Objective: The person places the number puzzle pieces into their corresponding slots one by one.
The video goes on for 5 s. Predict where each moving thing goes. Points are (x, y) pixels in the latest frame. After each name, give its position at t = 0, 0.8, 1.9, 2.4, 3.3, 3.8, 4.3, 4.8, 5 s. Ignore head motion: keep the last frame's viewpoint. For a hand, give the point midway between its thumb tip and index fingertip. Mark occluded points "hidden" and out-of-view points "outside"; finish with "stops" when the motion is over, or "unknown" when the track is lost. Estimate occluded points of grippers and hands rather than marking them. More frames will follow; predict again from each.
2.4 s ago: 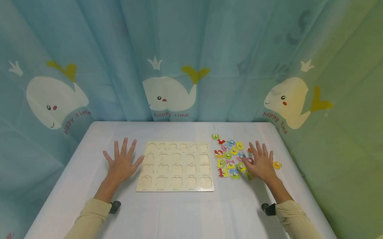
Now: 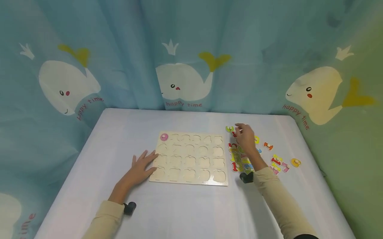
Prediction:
blue number 2 piece: (246, 137) (246, 137) (246, 137) (246, 137) (187, 139) stops
green number 3 piece: (230, 129) (230, 129) (230, 129) (230, 129) (230, 129) (230, 129) (219, 130) (197, 139) (197, 140)
right hand: (236, 128) (249, 140) (204, 128) (246, 135) (186, 137) (234, 129) (217, 131) (197, 139) (198, 140)

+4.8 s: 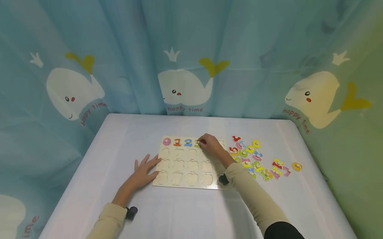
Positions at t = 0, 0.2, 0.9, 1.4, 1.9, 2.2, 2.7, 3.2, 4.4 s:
red number 4 piece: (236, 139) (236, 139) (234, 138) (209, 144) stops
yellow number 5 piece: (250, 149) (250, 149) (250, 149) (250, 149) (251, 149) (251, 148) (233, 146) (218, 144) (220, 144)
right hand: (198, 143) (198, 143) (232, 138) (208, 145) (247, 140) (250, 149) (235, 145) (218, 145) (256, 145)

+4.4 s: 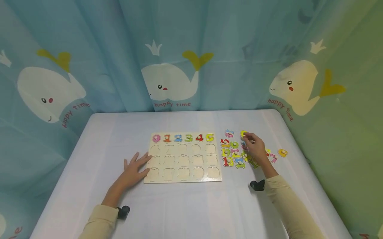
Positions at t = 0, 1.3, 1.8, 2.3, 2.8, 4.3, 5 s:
orange-yellow number 6 piece: (282, 153) hidden (278, 147) (174, 147) (153, 149) stops
right hand: (244, 136) (279, 144) (279, 143) (174, 142) (152, 146) (242, 135) (253, 136)

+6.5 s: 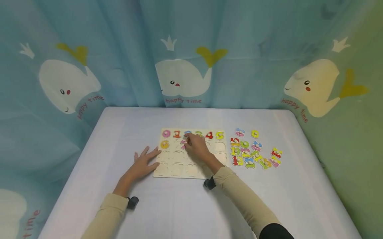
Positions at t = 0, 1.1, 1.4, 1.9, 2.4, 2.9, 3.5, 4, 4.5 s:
right hand: (184, 141) (225, 134) (250, 136) (244, 141) (252, 138) (258, 135) (243, 130) (242, 131) (252, 130)

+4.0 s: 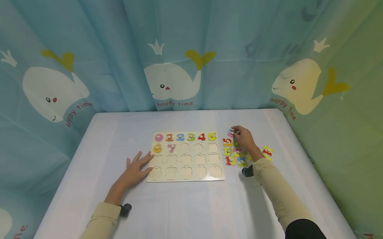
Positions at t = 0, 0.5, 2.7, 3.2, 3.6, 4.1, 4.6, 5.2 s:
green number 9 piece: (237, 144) (237, 144) (237, 144) (237, 143) (219, 144) (197, 147) stops
right hand: (233, 131) (243, 130) (199, 138) (238, 140) unknown

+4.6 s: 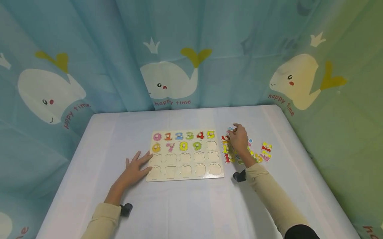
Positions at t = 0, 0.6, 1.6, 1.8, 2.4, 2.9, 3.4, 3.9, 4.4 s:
blue and pink number 10 piece: (231, 130) (235, 129) (210, 145) stops
right hand: (230, 128) (235, 126) (211, 143) (216, 139) (252, 136) (259, 134) (273, 138) (259, 136) (244, 137)

